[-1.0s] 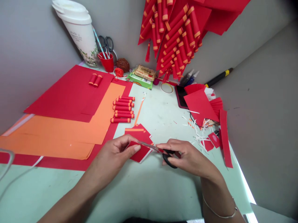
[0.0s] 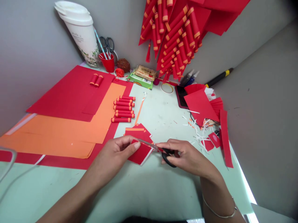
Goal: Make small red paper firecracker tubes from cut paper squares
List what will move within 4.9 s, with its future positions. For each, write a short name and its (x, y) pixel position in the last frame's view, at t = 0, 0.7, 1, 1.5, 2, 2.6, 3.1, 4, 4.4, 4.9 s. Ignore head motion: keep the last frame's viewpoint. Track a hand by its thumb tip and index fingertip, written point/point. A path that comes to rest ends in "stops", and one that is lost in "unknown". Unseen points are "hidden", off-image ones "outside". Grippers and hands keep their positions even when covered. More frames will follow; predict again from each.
black-handled scissors: (159, 150) (160, 143) (150, 150) (161, 137) (163, 135) (159, 137) (155, 140) (158, 137) (165, 134) (170, 136)
red paper square with white tape edge: (141, 153) (140, 164) (139, 165) (141, 160) (143, 158) (143, 161) (146, 170) (144, 163) (142, 148) (143, 152)
left hand: (141, 146)/(141, 148) (147, 146)/(144, 150) (149, 145)/(148, 152) (150, 154)/(144, 148) (149, 150)/(145, 146) (151, 156)/(149, 152) (153, 163)/(152, 165) (151, 153)/(150, 148) (149, 153)/(149, 146) (148, 152)/(150, 154)
right hand: (168, 158)/(153, 146) (159, 158)/(153, 139) (146, 166)/(143, 146) (155, 149)/(154, 134) (165, 147)/(160, 129) (152, 153)/(150, 136) (151, 155)/(148, 139) (154, 153)/(150, 140) (156, 148)/(154, 134) (159, 152)/(157, 135)

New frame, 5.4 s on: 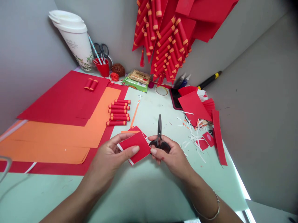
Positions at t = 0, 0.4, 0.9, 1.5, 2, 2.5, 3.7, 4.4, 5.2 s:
black-handled scissors: (159, 138) (152, 141) (155, 149) (155, 149) (155, 149) (155, 148) (154, 148) (153, 148) (167, 128)
red paper square with white tape edge: (135, 147) (125, 141) (118, 137) (118, 137) (118, 137) (118, 136) (119, 138) (120, 138) (137, 156)
left hand: (139, 147)/(135, 134) (132, 139)/(135, 135) (126, 134)/(129, 130) (124, 133)/(128, 129) (125, 133)/(128, 130) (124, 132)/(128, 128) (126, 134)/(130, 130) (128, 133)/(132, 130) (143, 152)/(139, 138)
right hand: (149, 149)/(148, 141) (158, 144)/(149, 135) (159, 157)/(151, 143) (161, 158)/(151, 144) (161, 157)/(150, 145) (162, 159)/(150, 144) (160, 157)/(150, 144) (160, 158)/(149, 145) (173, 134)/(169, 128)

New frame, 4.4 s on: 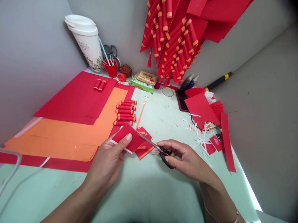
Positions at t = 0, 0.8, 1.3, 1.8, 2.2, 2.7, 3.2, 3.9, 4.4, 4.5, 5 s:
black-handled scissors: (160, 149) (173, 130) (175, 131) stops
red paper square with white tape edge: (128, 138) (144, 156) (144, 166) (136, 188) (136, 181) (144, 170) (151, 155) (152, 159) (145, 152) (151, 161) (145, 163)
red rolling stick with white tip: (158, 153) (158, 153) (166, 152) (150, 165) (154, 153) (149, 160) (162, 150) (160, 149) (166, 141) (162, 145) (146, 164)
left hand: (136, 133)/(139, 131) (149, 153)/(145, 138) (145, 166)/(140, 168) (138, 184)/(141, 178) (137, 175)/(142, 167) (146, 165)/(145, 154) (148, 161)/(142, 171) (145, 166)/(148, 168) (143, 154)/(141, 153) (149, 168)/(147, 166) (140, 173)/(143, 173)
right hand: (167, 159)/(155, 146) (178, 136)/(174, 129) (165, 153)/(167, 153) (147, 167)/(145, 165) (152, 154)/(152, 153) (149, 163)/(148, 160) (157, 151)/(158, 144) (155, 150)/(155, 147) (165, 141)/(161, 136) (159, 149)/(157, 141) (146, 168)/(142, 162)

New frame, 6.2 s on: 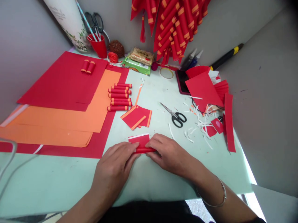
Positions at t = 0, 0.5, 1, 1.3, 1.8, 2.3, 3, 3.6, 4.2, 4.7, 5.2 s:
left hand: (138, 154)/(138, 147) (138, 155)/(138, 150) (137, 153)/(138, 147) (138, 151)/(139, 145) (139, 152)/(140, 146) (139, 153)/(140, 147) (139, 154)/(137, 151) (141, 153)/(141, 152) stops
right hand: (149, 152)/(146, 151) (147, 150)/(141, 148) (149, 150)/(147, 148) (147, 153)/(147, 148) (155, 131)/(154, 135) (148, 160)/(145, 145) (149, 157)/(147, 150) (150, 156)/(151, 153) (149, 155)/(150, 154) (153, 155)/(148, 153) (152, 154)/(149, 154)

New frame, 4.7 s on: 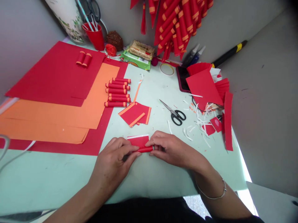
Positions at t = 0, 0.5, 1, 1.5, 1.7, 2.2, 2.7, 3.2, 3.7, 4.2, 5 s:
left hand: (139, 150)/(138, 150) (139, 150)/(138, 151) (139, 150)/(139, 150) (138, 149)/(139, 153) (138, 148)/(139, 153) (138, 148)/(138, 151) (132, 155)/(137, 153) (129, 156)/(139, 151) (131, 152)/(138, 148) (132, 152)/(138, 150) (133, 149)/(133, 149)
right hand: (151, 153)/(146, 150) (150, 152)/(147, 152) (145, 151)/(146, 152) (146, 151)/(145, 150) (145, 152)/(142, 152) (143, 151)/(143, 153) (143, 150)/(140, 152) (143, 151)/(142, 153) (142, 151)/(145, 155) (144, 151)/(142, 153) (142, 152)/(137, 151)

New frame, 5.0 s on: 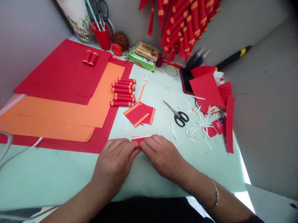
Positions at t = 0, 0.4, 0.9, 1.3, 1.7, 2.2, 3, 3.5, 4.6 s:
red paper square with white tape edge: (140, 142) (146, 138) (153, 130) (154, 125) (151, 127) stops
red rolling stick with white tip: hidden (141, 137) (149, 129) (150, 124) (147, 126) (147, 125) (150, 127) stops
left hand: (138, 148)/(138, 148) (132, 144)/(131, 143) (155, 135)/(157, 139) (158, 131)/(158, 137) (152, 131)/(149, 140) (149, 132)/(149, 138) (151, 134)/(151, 140) (151, 134)/(154, 138) (150, 133)/(152, 135)
right hand: (146, 151)/(141, 151) (149, 140)/(146, 139) (158, 137)/(154, 132) (159, 134)/(156, 130) (154, 138)/(150, 135) (153, 143)/(147, 135) (158, 144)/(151, 128) (155, 141)/(150, 127) (152, 147)/(151, 128)

